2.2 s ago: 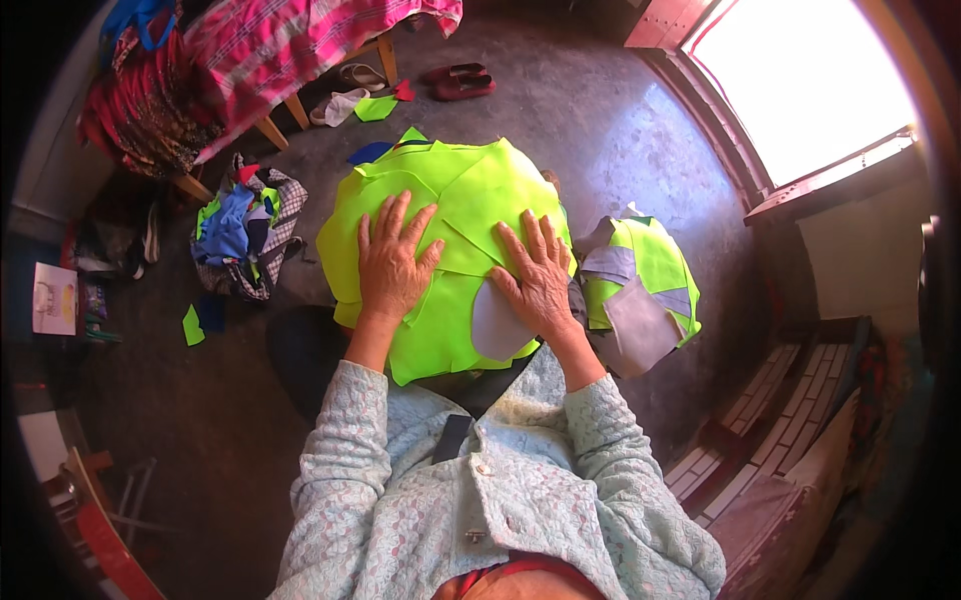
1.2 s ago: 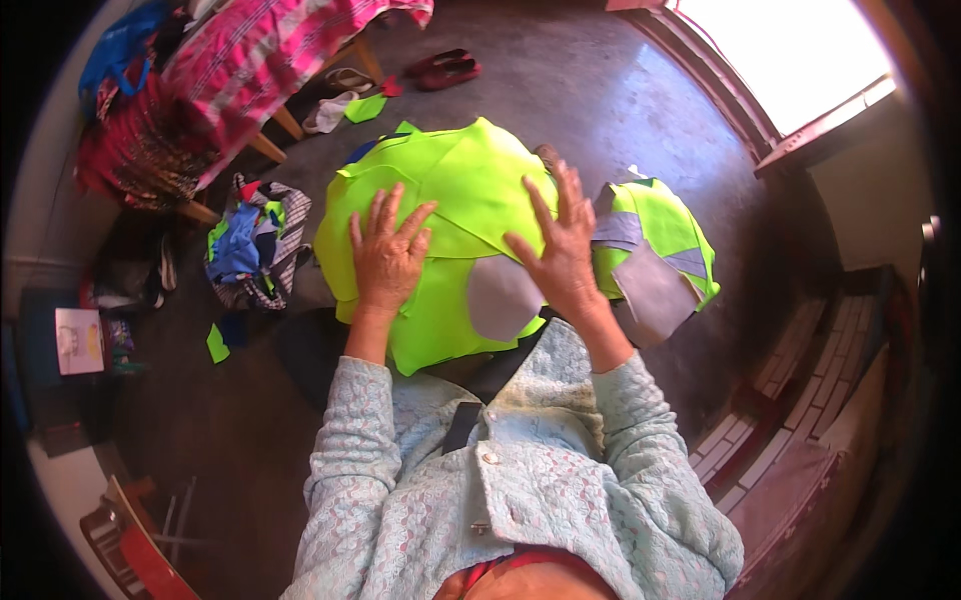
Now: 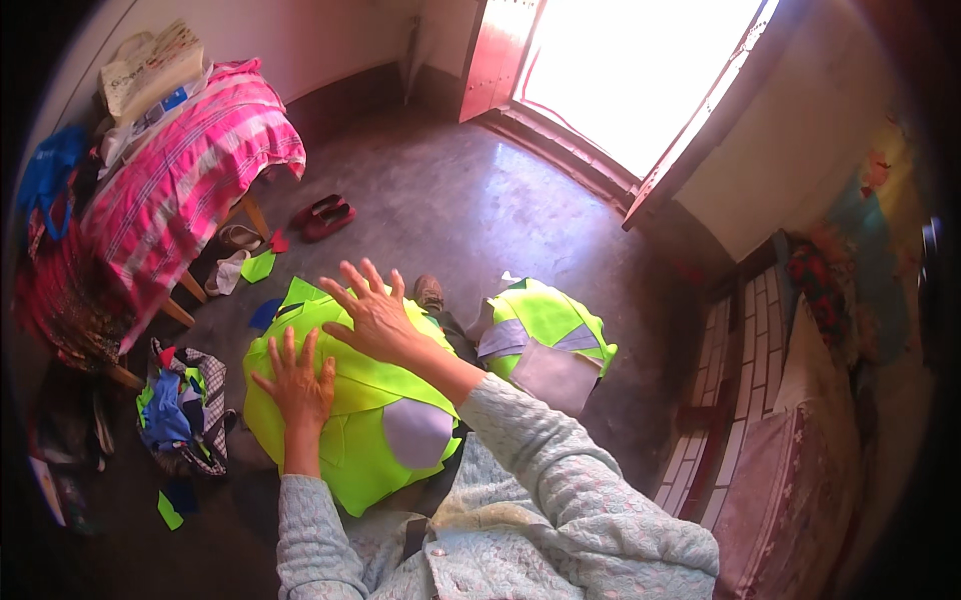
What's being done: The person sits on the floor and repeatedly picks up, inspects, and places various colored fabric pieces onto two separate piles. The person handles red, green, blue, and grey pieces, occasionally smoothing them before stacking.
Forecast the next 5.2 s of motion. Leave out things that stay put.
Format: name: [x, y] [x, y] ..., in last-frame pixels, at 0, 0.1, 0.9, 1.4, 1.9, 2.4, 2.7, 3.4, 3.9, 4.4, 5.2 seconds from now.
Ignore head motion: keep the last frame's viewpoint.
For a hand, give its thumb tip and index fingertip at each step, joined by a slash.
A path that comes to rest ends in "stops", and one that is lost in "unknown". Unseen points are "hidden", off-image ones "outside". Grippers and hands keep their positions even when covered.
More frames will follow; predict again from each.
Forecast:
left hand: [328, 363]/[310, 334] [329, 364]/[309, 336] [332, 363]/[309, 334] [321, 367]/[302, 337] [300, 355]/[273, 335] [303, 356]/[275, 335] [309, 357]/[273, 336] [314, 357]/[274, 335] [307, 358]/[270, 335] [320, 355]/[294, 329] [324, 352]/[300, 326]
right hand: [329, 329]/[331, 280] [331, 324]/[338, 280] [320, 355]/[320, 311] [325, 353]/[320, 322] [324, 357]/[321, 321] unknown

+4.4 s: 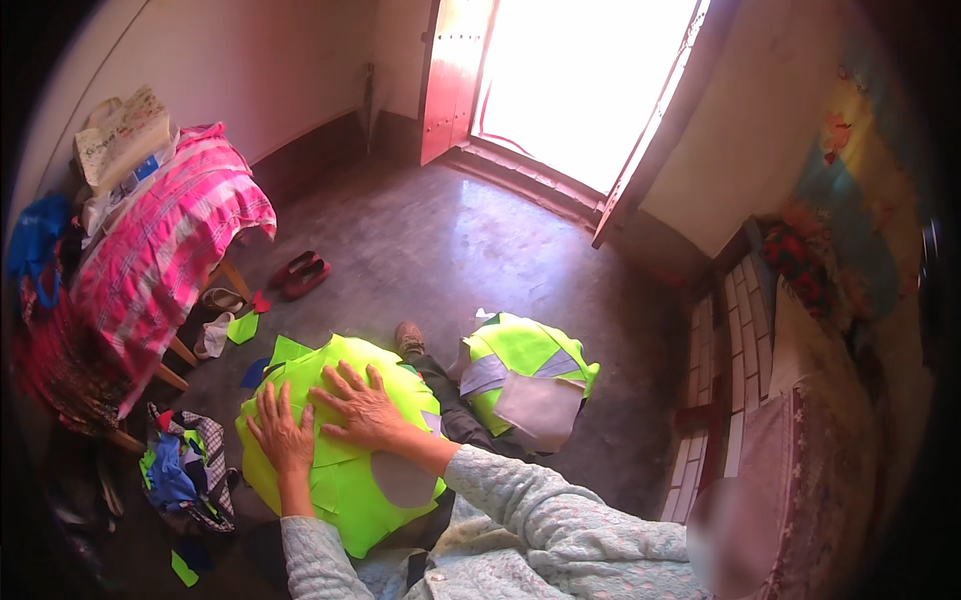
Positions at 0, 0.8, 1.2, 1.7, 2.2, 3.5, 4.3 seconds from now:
right hand: [328, 430]/[317, 387] [322, 415]/[315, 382] [320, 414]/[313, 383] [322, 415]/[313, 381] [325, 412]/[314, 367] [326, 413]/[316, 372] unknown

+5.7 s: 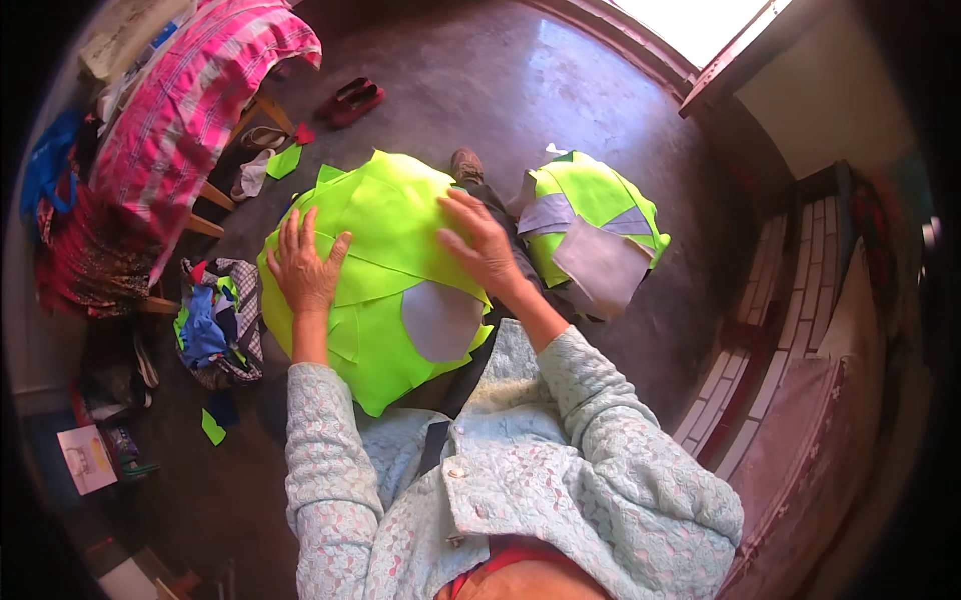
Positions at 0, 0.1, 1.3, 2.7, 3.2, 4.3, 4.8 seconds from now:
grey rectangular fabric piece: [601, 267] [601, 267] [619, 263] [323, 354] [339, 343] [375, 335] [377, 327]
left hand: [351, 237]/[312, 209] [349, 237]/[311, 209] [346, 236]/[310, 208] [279, 337]/[281, 320] [303, 334]/[301, 337] [356, 288]/[357, 270] [354, 292]/[355, 273]
right hand: [428, 240]/[429, 199] [477, 238]/[480, 208] [589, 277]/[590, 250] [372, 379]/[335, 344] [375, 344]/[350, 302] [467, 314]/[451, 289] [580, 235]/[592, 216]

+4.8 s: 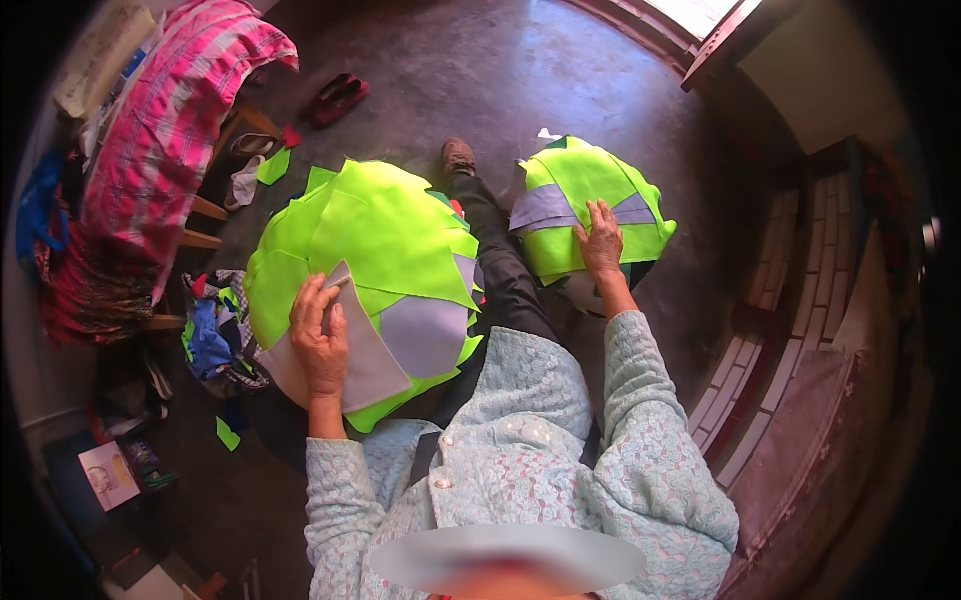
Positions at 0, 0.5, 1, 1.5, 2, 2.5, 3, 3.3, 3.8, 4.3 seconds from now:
grey rectangular fabric piece: [357, 348] [357, 347] [360, 343] [364, 343] [360, 346] [371, 382] stops
large notched neon green fabric piece: [589, 177] [589, 178] [583, 172] [589, 188] [498, 322] [407, 327] [392, 334] [360, 310] [361, 286] [407, 301]
left hand: [335, 309]/[334, 290] [336, 308]/[335, 291] [338, 306]/[337, 291] [343, 301]/[341, 285] [345, 298]/[335, 278] [375, 353]/[376, 323] [355, 356]/[345, 343] [314, 341]/[297, 326] [338, 297]/[319, 276] [379, 274]/[374, 244]
right hand: [577, 225]/[589, 204] [588, 224]/[593, 218] [608, 205]/[611, 200] [644, 174]/[638, 172] [540, 244]/[520, 243] [370, 222]/[371, 224] [419, 287]/[404, 248] [382, 252]/[364, 213] [381, 345]/[357, 295] [376, 347]/[362, 304]

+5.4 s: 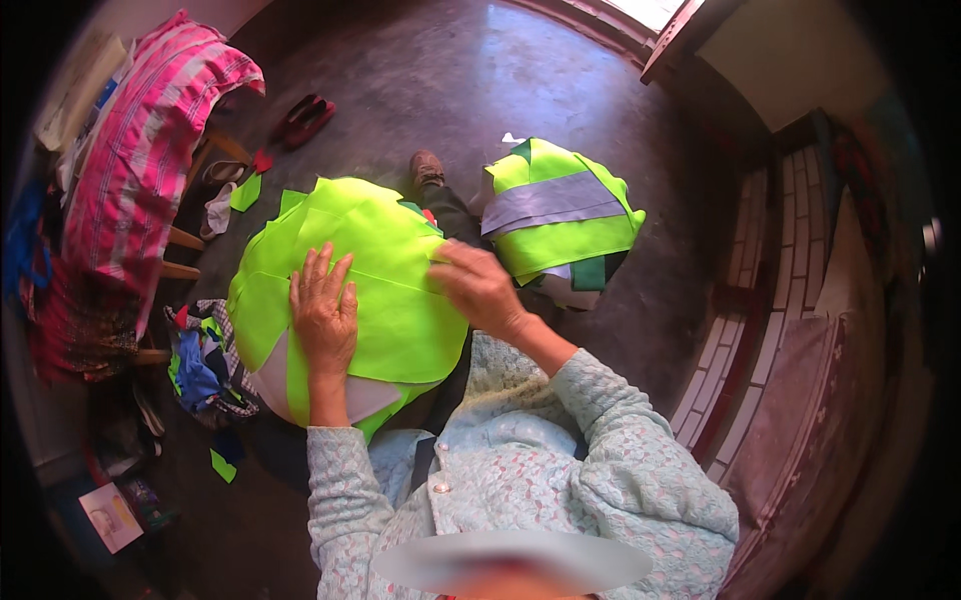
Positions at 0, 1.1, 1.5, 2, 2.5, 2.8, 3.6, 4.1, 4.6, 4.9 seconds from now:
small neon green fabric piece: [562, 162] [562, 162] [562, 162] [573, 166] [591, 171] [583, 157] [277, 349] [281, 283] [325, 226] [321, 232]
right hand: [452, 284]/[441, 268] [611, 227]/[625, 214] [612, 226]/[624, 212] [614, 224]/[625, 212] [635, 199]/[645, 181] [613, 175]/[615, 136] [355, 361]/[298, 340] [312, 313]/[265, 260] [340, 229]/[343, 184] [358, 240]/[355, 200]

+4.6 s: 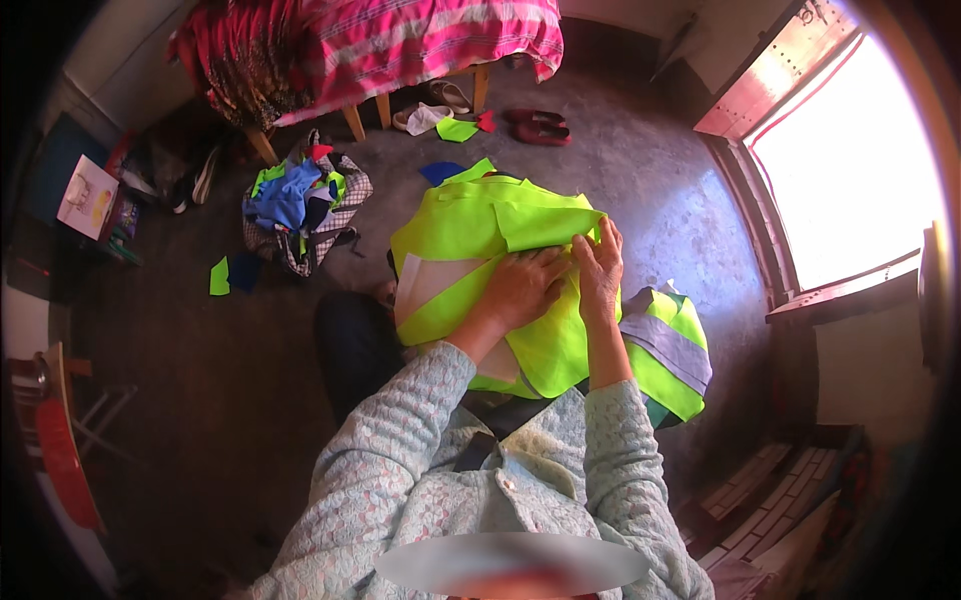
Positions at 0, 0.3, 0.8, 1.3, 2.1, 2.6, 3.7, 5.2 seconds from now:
small neon green fabric piece: [545, 222] [543, 223] [536, 226] [530, 204] [546, 206] [509, 223] [506, 213] [516, 237]
left hand: [560, 282]/[572, 260] [543, 272]/[551, 251] [521, 255]/[513, 220] [496, 225]/[502, 217] [506, 246]/[503, 232] [472, 214]/[461, 201] [492, 194]/[493, 174] unknown
right hand: [575, 239]/[596, 214] [573, 257]/[593, 231] [553, 264]/[579, 234] [557, 260]/[575, 232] [576, 259]/[585, 237] [569, 263]/[573, 247] [561, 264]/[564, 251] [640, 357]/[665, 343]

